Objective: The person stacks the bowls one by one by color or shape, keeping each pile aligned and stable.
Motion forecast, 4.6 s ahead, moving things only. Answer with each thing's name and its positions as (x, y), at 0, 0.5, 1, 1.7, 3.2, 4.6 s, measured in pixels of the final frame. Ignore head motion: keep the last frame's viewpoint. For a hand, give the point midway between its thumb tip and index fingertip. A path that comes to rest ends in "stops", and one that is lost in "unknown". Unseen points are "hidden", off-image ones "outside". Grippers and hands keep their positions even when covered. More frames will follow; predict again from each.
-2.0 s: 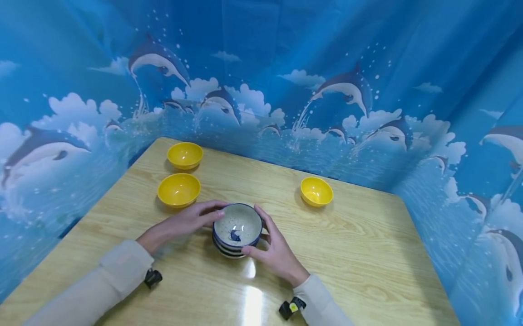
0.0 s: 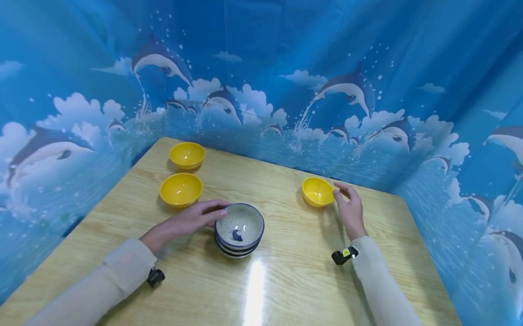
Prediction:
yellow bowl: (318, 192) (318, 192) (318, 192) (324, 199) (312, 236) (311, 240)
right hand: (335, 187) (334, 188) (332, 191) (339, 197) (327, 228) (327, 232)

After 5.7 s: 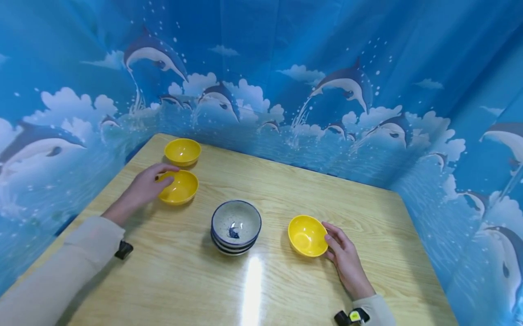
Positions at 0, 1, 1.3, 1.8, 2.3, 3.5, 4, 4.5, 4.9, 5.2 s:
yellow bowl: (308, 236) (308, 236) (308, 237) (308, 237) (308, 236) (308, 236) (308, 237) (308, 241) (307, 246) (307, 249)
yellow bowl: (178, 187) (177, 187) (179, 188) (192, 180) (209, 174) (272, 184) (293, 196) (305, 209) (308, 221) (312, 224)
left hand: (176, 173) (163, 176) (165, 176) (178, 168) (197, 162) (262, 168) (283, 180) (296, 193) (302, 203) (308, 205)

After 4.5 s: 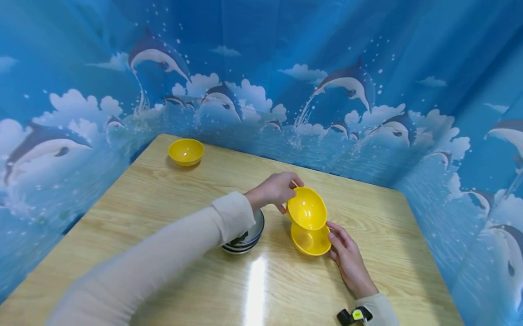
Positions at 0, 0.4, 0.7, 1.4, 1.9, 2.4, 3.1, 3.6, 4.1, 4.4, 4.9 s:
yellow bowl: (307, 208) (311, 220) (314, 222) (314, 229) (312, 233) stops
left hand: (299, 192) (305, 202) (311, 204) (313, 209) (306, 211) (305, 212) (300, 203) (272, 185) (233, 166) (211, 156) (183, 151)

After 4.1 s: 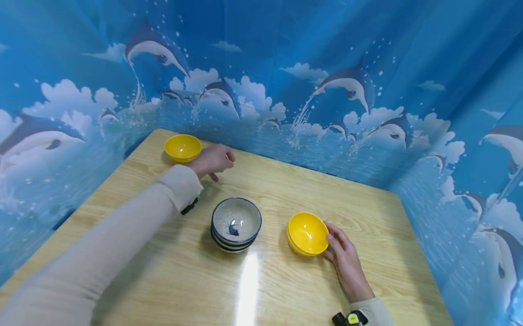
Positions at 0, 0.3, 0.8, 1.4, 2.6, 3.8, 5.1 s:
yellow bowl: (182, 149) (182, 149) (182, 149) (183, 148) (186, 151) (211, 160) (257, 172)
left hand: (231, 163) (209, 153) (180, 147) (165, 144) (167, 151) (193, 156) (242, 164)

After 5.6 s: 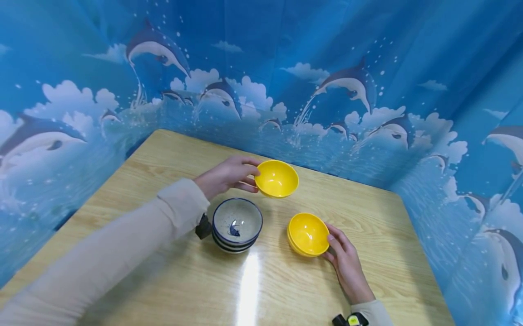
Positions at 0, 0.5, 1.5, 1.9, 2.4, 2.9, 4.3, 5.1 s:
yellow bowl: (276, 179) (291, 195) (308, 213) (311, 216) (311, 226) (311, 230) stops
left hand: (260, 169) (274, 183) (293, 201) (297, 203) (299, 210) (298, 214) (295, 214) unknown

